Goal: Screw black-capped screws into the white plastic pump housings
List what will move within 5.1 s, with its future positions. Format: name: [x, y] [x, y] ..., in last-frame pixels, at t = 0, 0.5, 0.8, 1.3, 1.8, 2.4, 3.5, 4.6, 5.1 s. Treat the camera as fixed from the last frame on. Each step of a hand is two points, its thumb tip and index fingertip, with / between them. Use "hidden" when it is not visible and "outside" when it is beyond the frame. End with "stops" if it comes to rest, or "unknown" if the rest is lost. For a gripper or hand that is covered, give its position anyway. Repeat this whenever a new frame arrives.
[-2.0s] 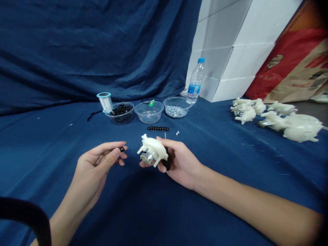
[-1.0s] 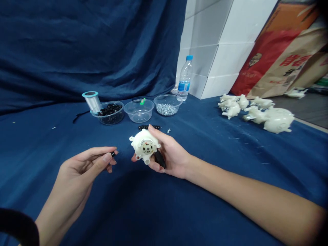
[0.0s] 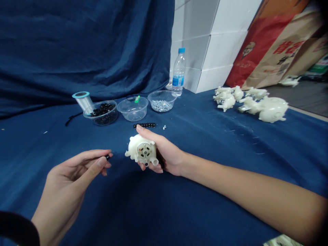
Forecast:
white plastic pump housing with motor: [142, 150] [141, 151] [138, 153] [136, 149] [136, 141] [130, 151] [125, 166] [159, 180] [161, 200]
black-handled screwdriver: [160, 159] [159, 159] [154, 160] [149, 151] [152, 137] [149, 132] [143, 143] [172, 169] [181, 160]
black-capped screw: [108, 157] [108, 158] [109, 159] [111, 169] [120, 168] [119, 168] hidden [143, 182] [142, 211]
left hand: [109, 158]/[109, 151] [109, 157]/[108, 151] [109, 160]/[108, 153] [122, 171]/[112, 160] [120, 159]/[123, 162] [119, 158]/[123, 168] [122, 176]/[123, 174] [145, 186]/[148, 179] [143, 216]/[148, 204]
right hand: [138, 125]/[134, 158] [137, 126]/[131, 158] [136, 129]/[127, 155] [131, 136]/[128, 146] [126, 160]/[147, 132] [117, 187]/[149, 139] [113, 203]/[138, 154] [162, 211]/[166, 171] [180, 217]/[172, 175]

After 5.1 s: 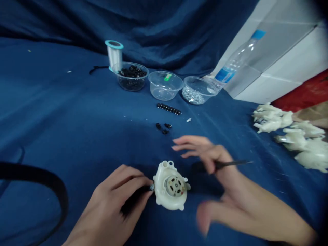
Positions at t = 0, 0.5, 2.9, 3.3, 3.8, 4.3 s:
black-handled screwdriver: [218, 165] hidden [134, 181] [121, 185] [124, 199] [116, 212]
left hand: [148, 192]/[157, 185] [150, 184]/[155, 183] [148, 184]/[152, 185] stops

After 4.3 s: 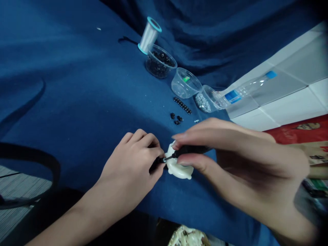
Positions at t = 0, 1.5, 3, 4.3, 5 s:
white plastic pump housing with motor: [179, 165] [180, 170] [188, 155] [200, 160] [201, 163]
black-handled screwdriver: [187, 150] [198, 154] [226, 156] [210, 160] [208, 164]
black-capped screw: [161, 160] [163, 161] [185, 145] [201, 146] [201, 149]
left hand: [161, 156]/[164, 159] [162, 158]/[165, 155] [181, 142]/[188, 142] [205, 134]/[200, 144] [202, 138]/[199, 147]
right hand: [186, 154]/[178, 138] [191, 159]/[182, 141] [224, 159]/[234, 149] [221, 165]/[211, 164] [218, 167]/[207, 168]

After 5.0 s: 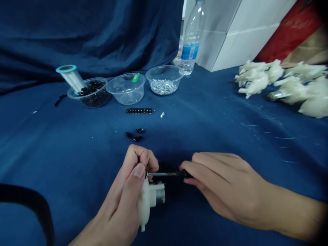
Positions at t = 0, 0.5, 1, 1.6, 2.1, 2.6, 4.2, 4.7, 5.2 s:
white plastic pump housing with motor: [149, 199] [147, 200] [149, 201] [149, 201] [149, 203] hidden [145, 201] [146, 208] [151, 208]
black-handled screwdriver: [181, 174] [185, 177] [185, 177] [182, 177] [187, 176] [181, 173] [190, 172] [179, 177] [178, 178]
black-capped screw: [146, 173] [144, 175] [146, 175] [148, 176] [146, 176] hidden [141, 168] stops
right hand: [191, 175]/[187, 177] [181, 182]/[181, 189] [187, 177]/[187, 192] [194, 182]/[178, 175] [183, 181]/[187, 195] [191, 177]/[176, 170] [187, 174]/[175, 165] [172, 178]/[184, 201] [191, 178]/[172, 178]

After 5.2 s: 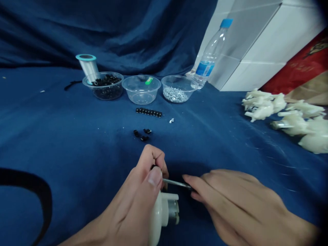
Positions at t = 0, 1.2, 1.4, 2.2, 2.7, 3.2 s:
white plastic pump housing with motor: [162, 213] [168, 197] [169, 197] [200, 202] [201, 206] [216, 213]
black-handled screwdriver: [188, 187] [199, 179] [200, 181] [235, 166] [232, 169] [223, 164]
black-capped screw: [153, 167] [162, 169] [162, 170] [171, 183] [162, 196] [172, 193]
left hand: [156, 156]/[160, 173] [167, 169]/[172, 176] [167, 168]/[172, 174] [177, 186]/[179, 178] [155, 191]/[169, 194] [181, 205]/[185, 178]
right hand: [200, 189]/[182, 185] [194, 185]/[183, 186] [193, 186]/[185, 187] [205, 212]/[219, 177] [207, 230]/[210, 186] [217, 175]/[216, 180]

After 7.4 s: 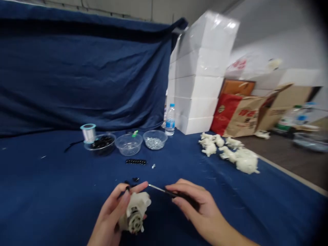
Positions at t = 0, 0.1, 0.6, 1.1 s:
white plastic pump housing with motor: hidden [127, 219] [136, 223] [139, 218]
black-handled screwdriver: [174, 195] [173, 196] [163, 212] [162, 216]
black-capped screw: hidden [125, 188] [132, 198] [135, 200]
right hand: [171, 197]/[163, 190] [171, 197]/[165, 193] [163, 215]/[155, 209] [164, 219]/[155, 212]

